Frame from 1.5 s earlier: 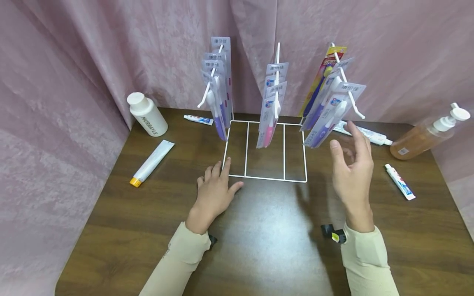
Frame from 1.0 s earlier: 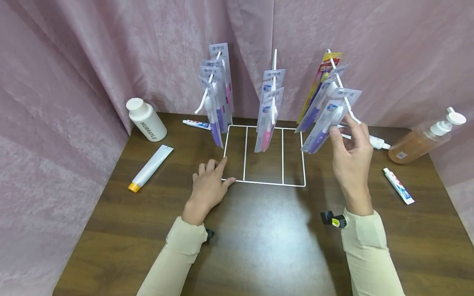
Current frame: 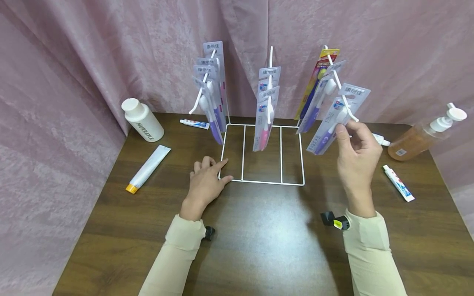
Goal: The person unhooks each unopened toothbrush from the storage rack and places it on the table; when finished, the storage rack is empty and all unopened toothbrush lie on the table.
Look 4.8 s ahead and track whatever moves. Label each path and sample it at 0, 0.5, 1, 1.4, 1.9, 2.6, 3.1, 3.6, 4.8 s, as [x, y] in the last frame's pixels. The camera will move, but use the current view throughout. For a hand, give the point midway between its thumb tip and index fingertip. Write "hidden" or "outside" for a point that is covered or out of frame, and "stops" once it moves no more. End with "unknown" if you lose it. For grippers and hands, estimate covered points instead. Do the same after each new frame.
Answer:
purple toothbrush in white pack: [338, 120] [340, 136] [319, 164] [315, 170] stops
right hand: [334, 124] [340, 137] [319, 153] [315, 159] [317, 159] [317, 160] [321, 140] [321, 99] [331, 97]

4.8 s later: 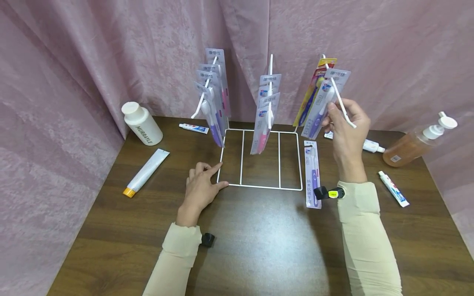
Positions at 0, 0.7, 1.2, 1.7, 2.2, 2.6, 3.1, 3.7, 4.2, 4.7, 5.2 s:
purple toothbrush in white pack: [324, 104] [338, 125] [337, 143] [334, 162] [329, 175] [327, 178] stops
right hand: [328, 104] [339, 122] [340, 135] [337, 150] [328, 161] [327, 164] [328, 167] [327, 167] [326, 148] [316, 96] [311, 96]

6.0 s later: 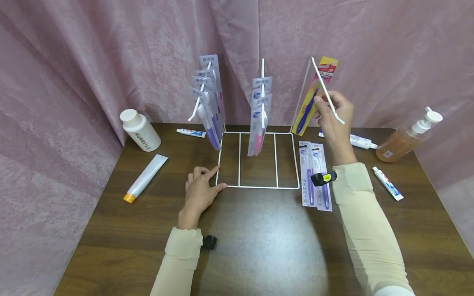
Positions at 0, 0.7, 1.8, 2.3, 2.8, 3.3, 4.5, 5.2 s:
blue toothbrush in yellow pack: [314, 97] [331, 134] [333, 173] [334, 174] [334, 175] [333, 176] [344, 181] [344, 181]
right hand: [314, 98] [331, 126] [330, 161] [332, 163] [332, 165] [332, 166] [269, 127] [266, 130]

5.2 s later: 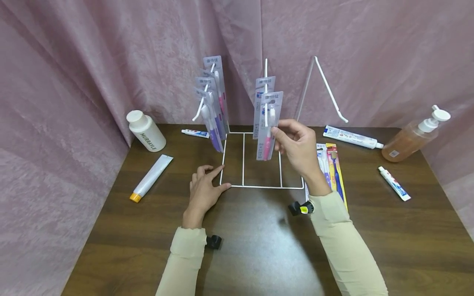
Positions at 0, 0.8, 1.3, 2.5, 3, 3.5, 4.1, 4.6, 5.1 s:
pink toothbrush in white pack: [270, 126] [298, 148] [318, 158] [350, 178] stops
right hand: [270, 129] [298, 148] [319, 151] [350, 166] [349, 167] [349, 167] [349, 167] [350, 163] [301, 133]

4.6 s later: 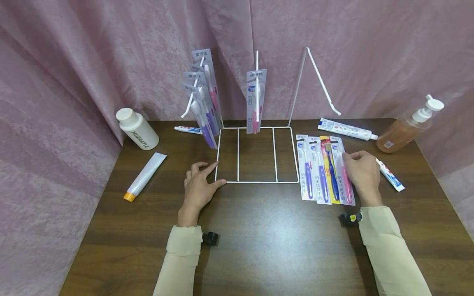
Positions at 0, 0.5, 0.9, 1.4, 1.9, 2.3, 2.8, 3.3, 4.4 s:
pink toothbrush in white pack: [256, 102] [256, 102] [256, 102] [254, 107] [263, 107] [272, 123] [318, 153] [358, 166] [357, 173]
right hand: [345, 156] [295, 127] [265, 109] [256, 111] [265, 112] [275, 123] [319, 141] [360, 154] [359, 163]

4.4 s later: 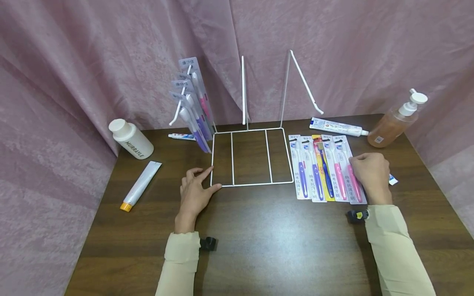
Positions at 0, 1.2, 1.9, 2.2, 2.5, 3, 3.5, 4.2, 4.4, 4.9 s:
purple toothbrush in white pack: [192, 123] [192, 123] [192, 123] [192, 123] [192, 123] [192, 123] [192, 123] [195, 124] [194, 122] [207, 125]
left hand: [215, 175] [215, 174] [215, 174] [215, 174] [214, 174] [206, 168] [188, 140] [192, 135] [194, 136] [196, 138]
right hand: [351, 159] [309, 157] [281, 170] stops

